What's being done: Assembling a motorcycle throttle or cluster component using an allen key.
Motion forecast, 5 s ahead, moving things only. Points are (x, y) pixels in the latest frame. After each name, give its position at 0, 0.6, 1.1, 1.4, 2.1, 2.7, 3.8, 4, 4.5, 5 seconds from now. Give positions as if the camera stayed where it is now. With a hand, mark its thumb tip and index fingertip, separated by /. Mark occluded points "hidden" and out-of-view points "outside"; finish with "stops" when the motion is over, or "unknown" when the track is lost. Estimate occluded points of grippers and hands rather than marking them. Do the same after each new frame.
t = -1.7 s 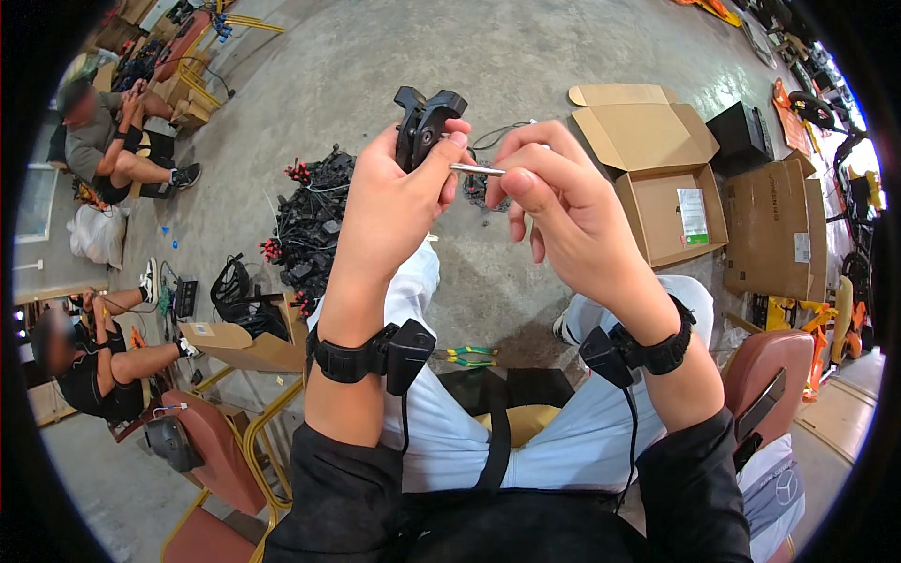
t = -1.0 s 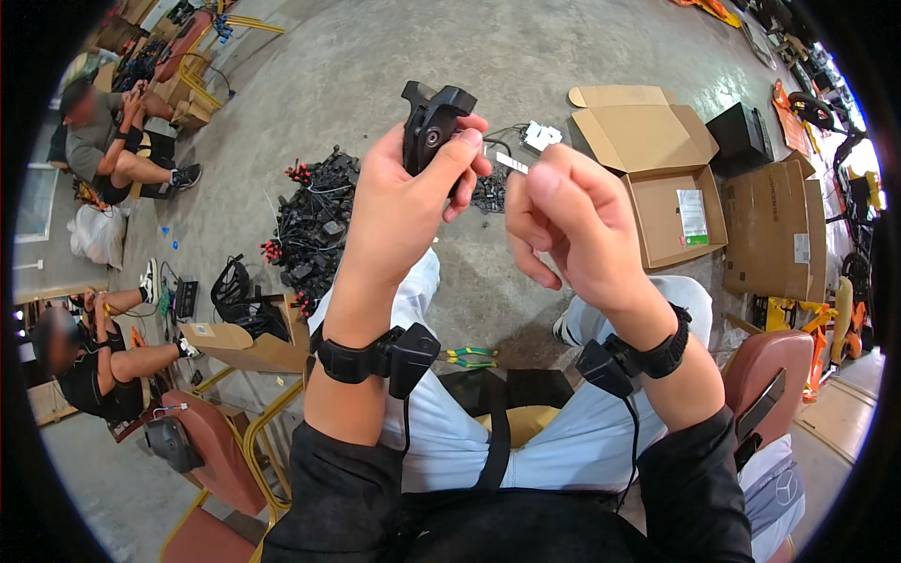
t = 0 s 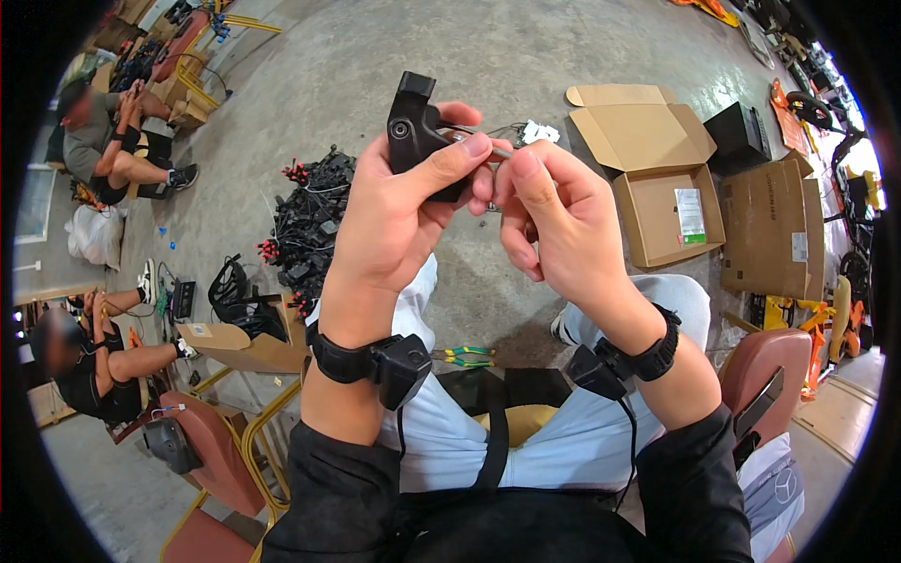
black throttle component: (418, 134) (427, 136) (440, 130) (450, 129) (430, 123) (443, 158) (426, 313) (434, 328) (455, 313) (457, 302)
silver allen key: (501, 152) (523, 177) (486, 164) (491, 154) (464, 160) (508, 210) (450, 346) (476, 362) (489, 337) (493, 330)
left hand: (473, 139)/(475, 117) (486, 157)/(487, 128) (478, 152)/(482, 136) (492, 141)/(485, 129) (477, 128)/(472, 119) (470, 172)/(465, 173) (456, 326)/(462, 307) (462, 346)/(469, 324) (480, 323)/(483, 304) (485, 317)/(486, 302)
right hand: (510, 158)/(488, 186) (502, 187)/(526, 201) (525, 157)/(520, 200) (534, 143)/(523, 192) (490, 170)/(490, 234) (473, 234)/(482, 222) (470, 347)/(484, 370) (487, 371)/(502, 384) (497, 351)/(496, 354) (499, 342)/(492, 328)

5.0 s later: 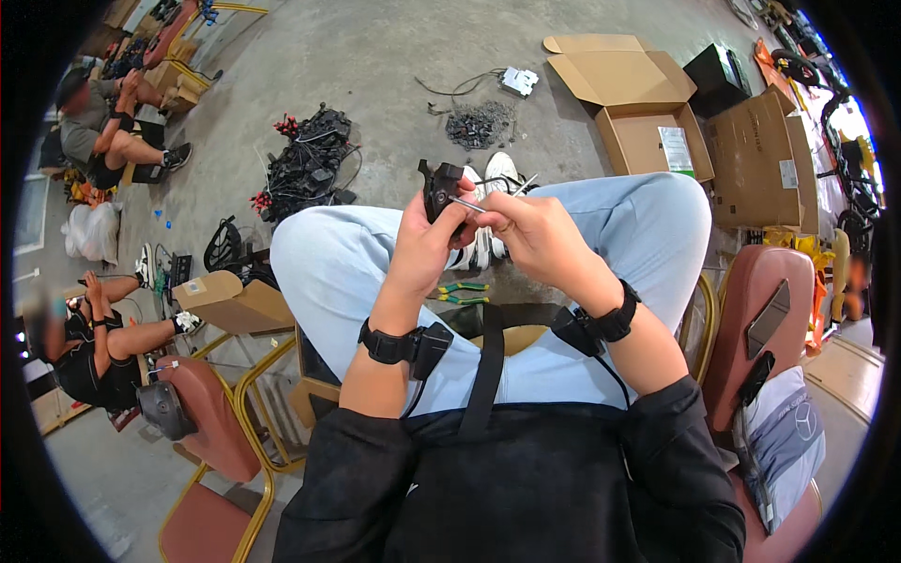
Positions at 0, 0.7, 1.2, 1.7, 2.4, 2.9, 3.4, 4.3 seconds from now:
left hand: (469, 201)/(470, 189) (477, 198)/(474, 190) (471, 198)/(466, 187) (473, 198)/(473, 192) (464, 189)/(455, 178) (463, 189)/(453, 179) (470, 192)/(459, 183) (477, 194)/(467, 187)
right hand: (484, 221)/(476, 208) (491, 224)/(493, 218) (497, 195)/(493, 227) (490, 214)/(491, 222) (494, 193)/(493, 234) (495, 193)/(496, 237) (480, 209)/(483, 237) (483, 203)/(485, 237)

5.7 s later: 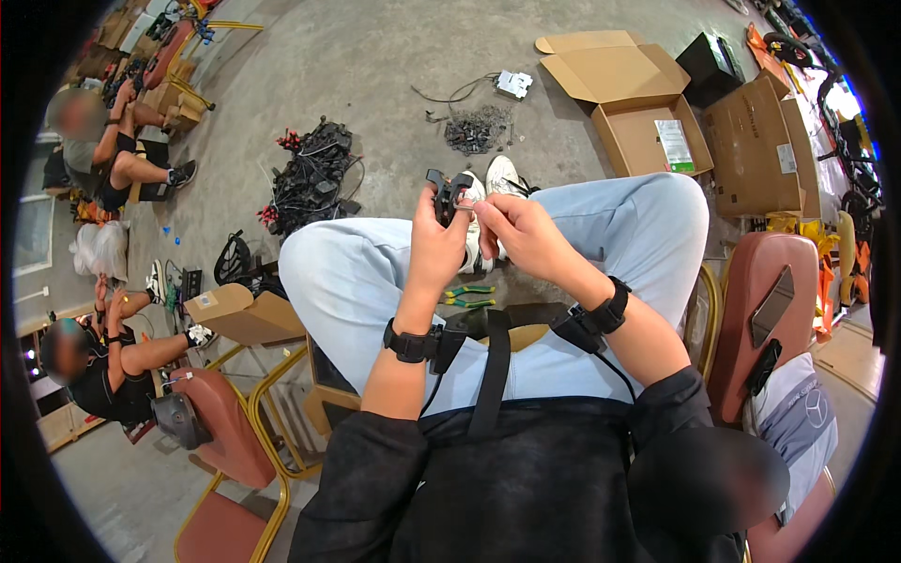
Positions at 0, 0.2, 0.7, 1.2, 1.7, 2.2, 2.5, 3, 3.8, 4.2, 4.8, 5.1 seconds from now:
black throttle component: (446, 196) (448, 196) (448, 196) (447, 194) (446, 195) (447, 194) (447, 195) (451, 196) (449, 195) (449, 192) (496, 234) (486, 237)
silver allen key: (466, 207) (468, 206) (468, 205) (470, 207) (468, 203) (500, 177) (471, 203) (471, 204) (469, 205) (468, 200) (529, 187) (520, 187)
left hand: (466, 201)/(455, 190) (469, 199)/(456, 187) (467, 201)/(454, 189) (467, 200)/(458, 191) (463, 200)/(454, 191) (467, 200)/(457, 194) (468, 201)/(462, 197) (467, 203)/(457, 189) (465, 206)/(456, 190) (465, 202)/(444, 185) (373, 338)/(346, 317) (400, 410)/(392, 394)
right hand: (478, 209)/(486, 234) (478, 201)/(488, 233) (480, 199)/(487, 230) (481, 215)/(482, 222) (482, 206)/(483, 235) (487, 207)/(494, 206) (480, 210)/(480, 226) (484, 207)/(487, 224) (482, 201)/(489, 235) (480, 200)/(491, 220) (499, 212)/(525, 216) (489, 210)/(501, 211)

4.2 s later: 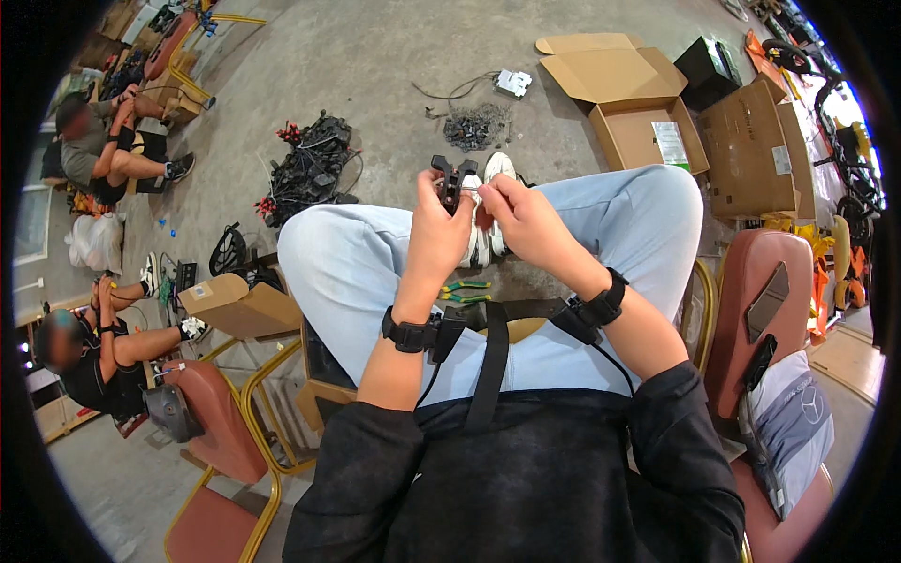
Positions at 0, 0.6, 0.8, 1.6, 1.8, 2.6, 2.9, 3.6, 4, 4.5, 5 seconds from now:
black throttle component: (452, 183) (498, 222) (489, 224) (490, 226) (491, 227) (497, 232) (492, 239) (495, 237) (489, 242) (486, 222) (445, 222)
silver allen key: (470, 190) (532, 175) (524, 174) (529, 181) (532, 186) (535, 189) (528, 196) (530, 196) (521, 198) (514, 181) (446, 194)
red cigarette pack: hidden hidden hidden hidden hidden hidden hidden hidden hidden (449, 422) (716, 303)
left hand: (467, 193)/(446, 176) (373, 324)/(346, 302) (396, 402)/(389, 386) (406, 451)/(405, 436) (407, 435)/(400, 417) (410, 455)/(389, 437) (399, 444)/(378, 426) (410, 463)/(391, 443) (402, 479)/(394, 462) (437, 424)/(434, 387) (717, 326)/(702, 294)
right hand: (482, 190)/(493, 211) (503, 199)/(527, 204) (493, 196)/(505, 198) (475, 225)/(529, 218) (482, 230)/(531, 220) (487, 236)/(537, 226) (482, 248)/(534, 235) (482, 245)/(532, 232) (474, 253)/(525, 237) (478, 234)/(520, 221) (429, 249)/(463, 213)

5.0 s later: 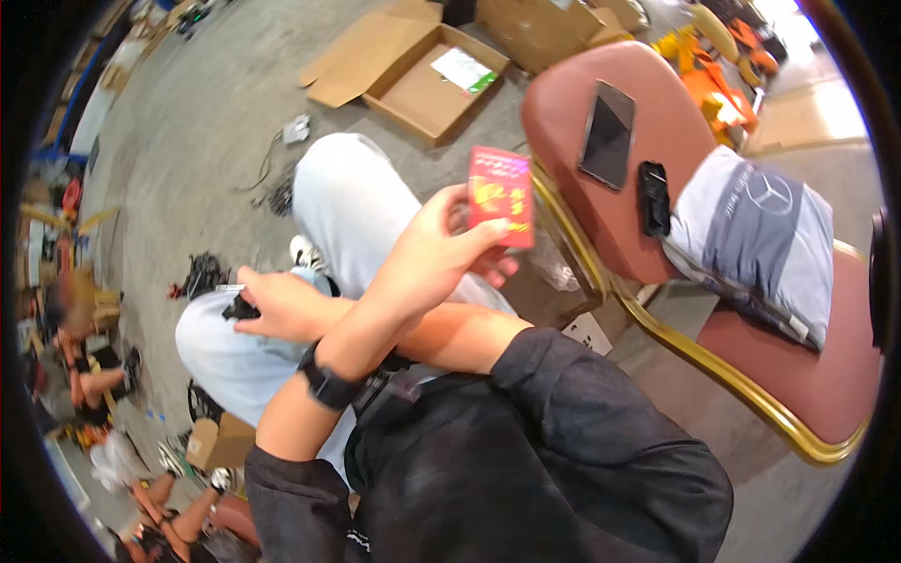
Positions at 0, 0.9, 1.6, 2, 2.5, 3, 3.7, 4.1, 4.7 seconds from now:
black throttle component: (242, 305) (250, 284) (292, 289) (279, 293) (265, 298) (276, 300) stops
silver allen key: (229, 287) (243, 265) (293, 230) (285, 268) (278, 295) (287, 297) (285, 293) (287, 296) (278, 297)
red cigarette pack: (500, 197) (687, 192) hidden hidden hidden hidden hidden hidden hidden
left hand: (507, 222)/(489, 198) (662, 270)/(661, 239) (331, 309)/(282, 264) (301, 302)/(275, 269) (283, 299)/(271, 287) (267, 297)/(279, 285) (254, 288)/(284, 287) (262, 288)/(292, 288) (255, 291)/(284, 287)
right hand: (244, 331)/(251, 290) (252, 308)/(267, 275) (282, 292)/(288, 262) (287, 307)/(305, 280) (289, 295)/(302, 299) (299, 300)/(308, 293) (294, 293)/(308, 291) (295, 297)/(305, 290) (288, 298)/(292, 296)

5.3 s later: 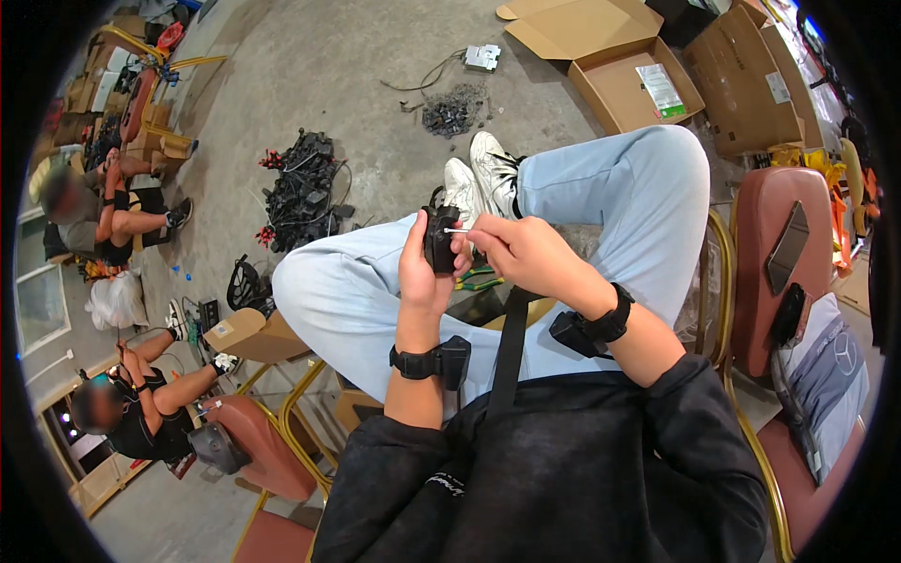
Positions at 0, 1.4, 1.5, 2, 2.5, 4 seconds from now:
right hand: (475, 238)/(476, 243) (481, 241)/(486, 240) (473, 238)/(477, 247) (482, 241)/(475, 225) (475, 233)/(482, 245) (498, 243)/(489, 231)

